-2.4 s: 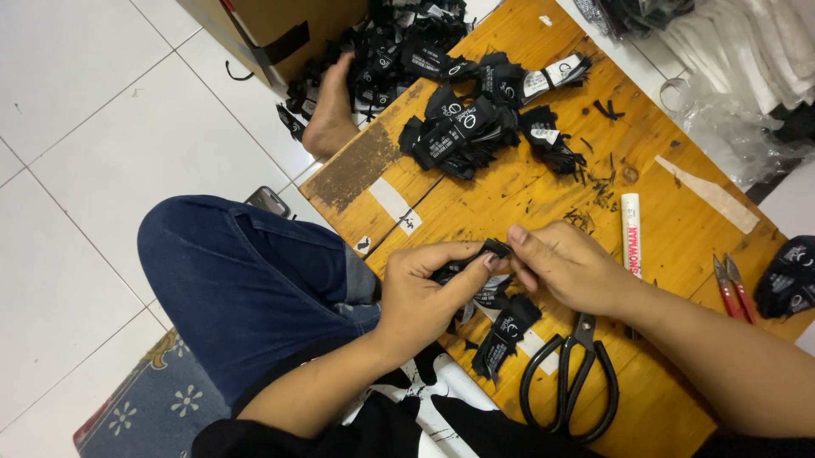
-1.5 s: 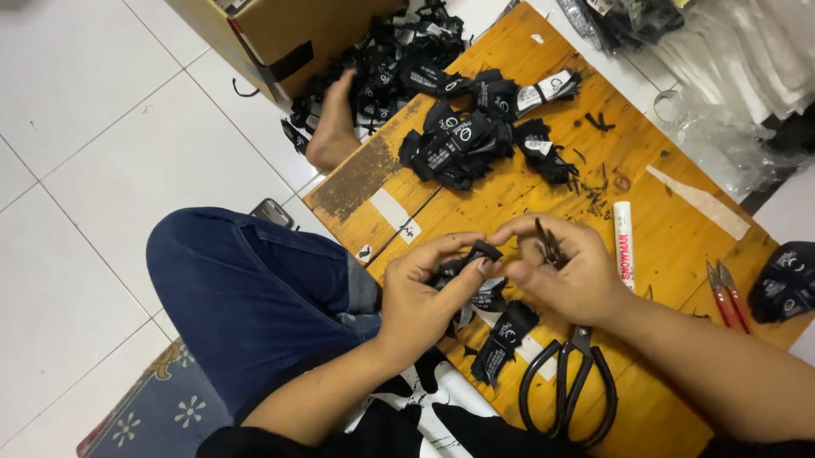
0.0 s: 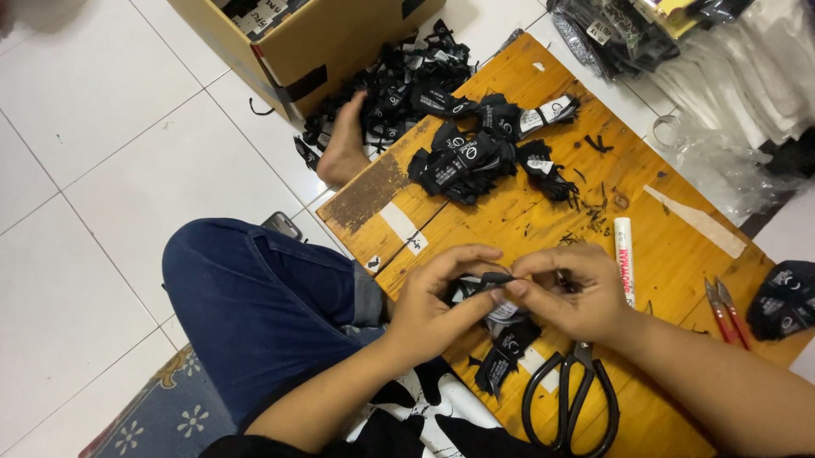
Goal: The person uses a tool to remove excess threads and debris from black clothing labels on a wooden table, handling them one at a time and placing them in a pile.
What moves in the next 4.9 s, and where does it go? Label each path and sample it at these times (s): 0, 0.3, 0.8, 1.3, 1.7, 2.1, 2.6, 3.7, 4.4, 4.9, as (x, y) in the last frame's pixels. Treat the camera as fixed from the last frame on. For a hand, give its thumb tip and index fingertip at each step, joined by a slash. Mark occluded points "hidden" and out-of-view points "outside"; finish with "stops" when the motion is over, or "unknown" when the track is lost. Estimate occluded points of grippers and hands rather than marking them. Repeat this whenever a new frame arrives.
small black thread snips: (563, 280) (566, 278) (559, 263) (569, 249) (515, 262) (512, 269) stops
left hand: (505, 298)/(499, 251) (499, 291)/(503, 277) (503, 291)/(508, 271) (495, 283)/(503, 269) (490, 273)/(494, 267) (491, 272)/(490, 263) (491, 275)/(493, 268) (490, 277)/(491, 266) stops
right hand: (507, 284)/(507, 277) (509, 280)/(508, 272) (506, 275)/(506, 267) (531, 241)/(512, 241) (528, 240)/(503, 292) (516, 237)/(525, 306) (514, 235)/(536, 305) stops

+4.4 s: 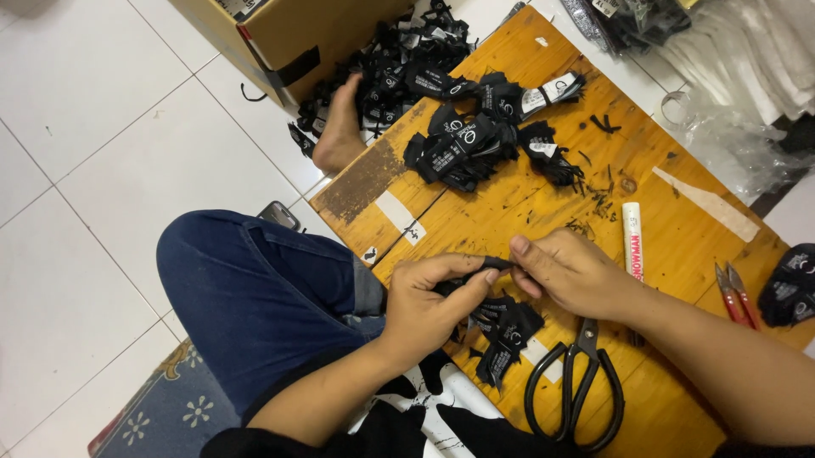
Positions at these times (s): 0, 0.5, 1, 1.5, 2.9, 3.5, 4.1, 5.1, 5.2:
bundle of black and white clothing labels: (478, 288) (477, 287) (477, 287) (476, 283) (501, 254) (508, 253) (502, 272) (483, 306) (484, 306)
small black thread snips: (517, 267) (518, 264) (544, 241) (574, 290) (564, 248) (567, 230) (594, 248) hidden hidden
left hand: (492, 273)/(495, 260) (495, 274)/(496, 263) (500, 272)/(500, 262) (494, 311)/(468, 223) (502, 287)/(501, 263) (499, 286)/(501, 264) (495, 310)/(462, 243) (488, 280)/(480, 302) (485, 271)/(503, 258)
right hand: (509, 229)/(541, 301) (513, 223)/(544, 299) (528, 272)/(515, 269) (504, 303)/(507, 302) (531, 236)/(514, 232) (514, 250)/(518, 249) (527, 269)/(532, 258) (510, 330)/(487, 321) (509, 338)/(485, 326)

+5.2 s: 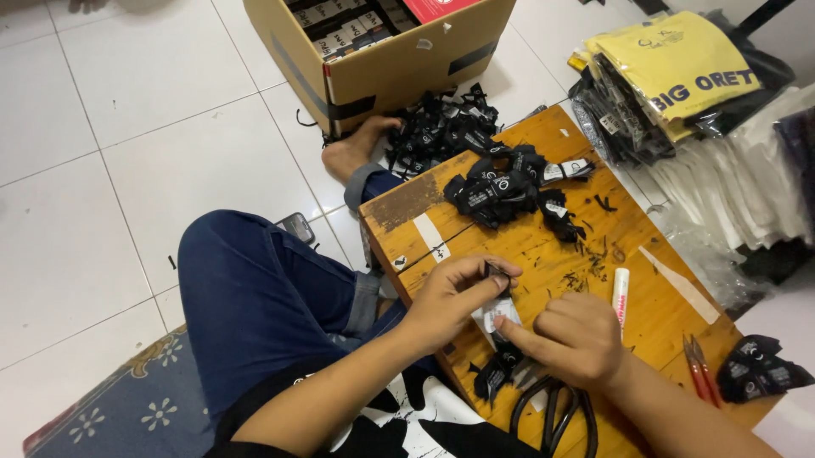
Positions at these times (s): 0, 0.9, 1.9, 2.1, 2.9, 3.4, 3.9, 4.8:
bundle of black and white clothing labels: (499, 307) (494, 330) stops
small black thread snips: hidden (586, 267) (563, 284) (565, 279) (532, 284) (527, 288) stops
left hand: (503, 281)/(518, 274) (512, 304)/(527, 298) (519, 308)/(517, 301) (519, 303)/(521, 292) (512, 282)/(518, 281) (511, 284)/(515, 280) (512, 285)/(518, 280) (522, 291)/(527, 289)
right hand: (519, 330)/(499, 320) (567, 252)/(560, 212) (512, 283)/(509, 271) (515, 277)/(513, 269) (542, 260)/(541, 312) (534, 260)/(535, 313) stops

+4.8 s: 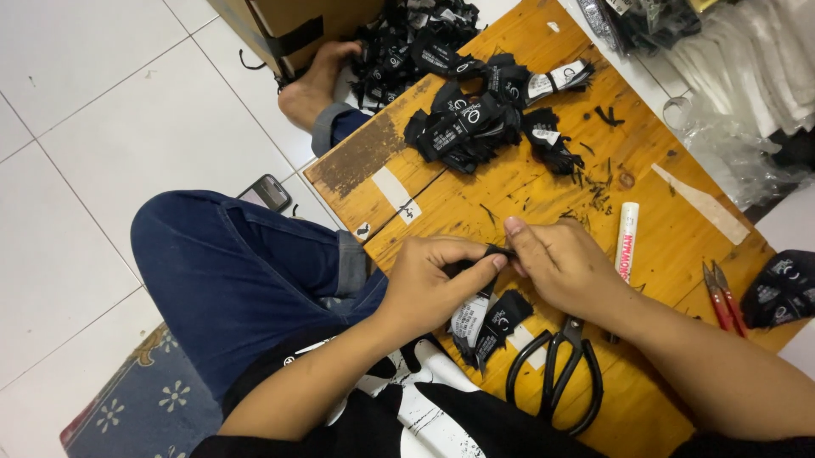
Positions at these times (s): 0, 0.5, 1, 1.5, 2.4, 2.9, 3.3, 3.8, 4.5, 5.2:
bundle of black and white clothing labels: (471, 303) (472, 304) (471, 306) (470, 301) (472, 296) (470, 294) (487, 292) (486, 283) (515, 251) (498, 260)
small black thread snips: (508, 253) (509, 254) (509, 249) (511, 247) (507, 241) (555, 249) (561, 249) (564, 303) (569, 280) (574, 256)
left hand: (502, 259)/(508, 255) (500, 262)/(507, 258) (500, 262)/(507, 258) (490, 251)/(498, 245) (487, 243)/(493, 239) (486, 234)/(492, 234) (465, 230)/(489, 261) (476, 243)/(470, 216) (520, 271)/(523, 220) (492, 266)/(519, 256)
right hand: (509, 217)/(525, 278) (508, 217)/(531, 280) (513, 212)/(534, 280) (513, 212)/(527, 277) (515, 209)/(525, 276) (500, 281)/(502, 227) (495, 250)/(494, 236) (504, 325)/(511, 311) (499, 267)/(515, 257) (501, 259)/(509, 241)

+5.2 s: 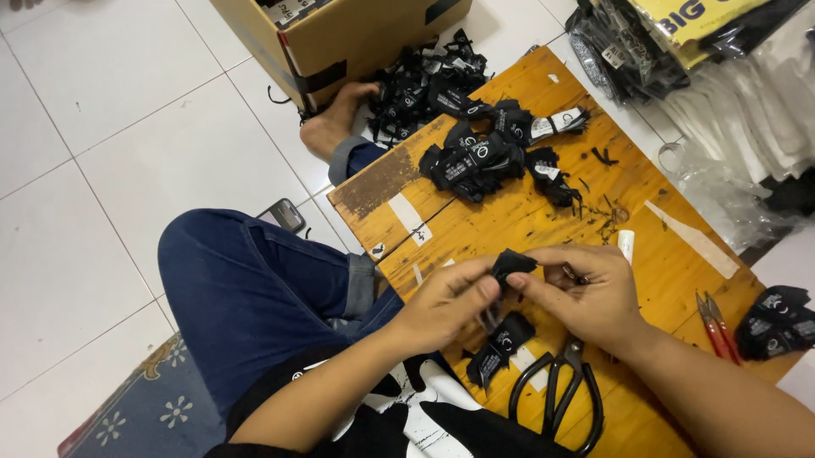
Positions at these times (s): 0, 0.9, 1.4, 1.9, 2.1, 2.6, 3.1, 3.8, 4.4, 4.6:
bundle of black and white clothing labels: (504, 277) (502, 277) (489, 287) (492, 287) (489, 285) (495, 282) (489, 277) stops
small black thread snips: (573, 275) (577, 281) (570, 296) (567, 290) (566, 290) (566, 285) (562, 265) (524, 263) (521, 269) (521, 269)
left hand: (499, 282)/(523, 275) (519, 297)/(519, 244) (497, 299)/(516, 279) (485, 271)/(514, 278) (487, 271)/(518, 272) (494, 277)/(516, 268) (505, 266)/(514, 284) (504, 269)/(513, 271) stops
right hand: (508, 276)/(514, 260) (509, 278)/(518, 273) (513, 302)/(509, 290) (505, 300)/(506, 281) (502, 293)/(503, 276) (511, 272)/(507, 270) (507, 271)/(506, 270) (528, 229)/(538, 296) (528, 240)/(532, 298) (528, 241)/(532, 298)

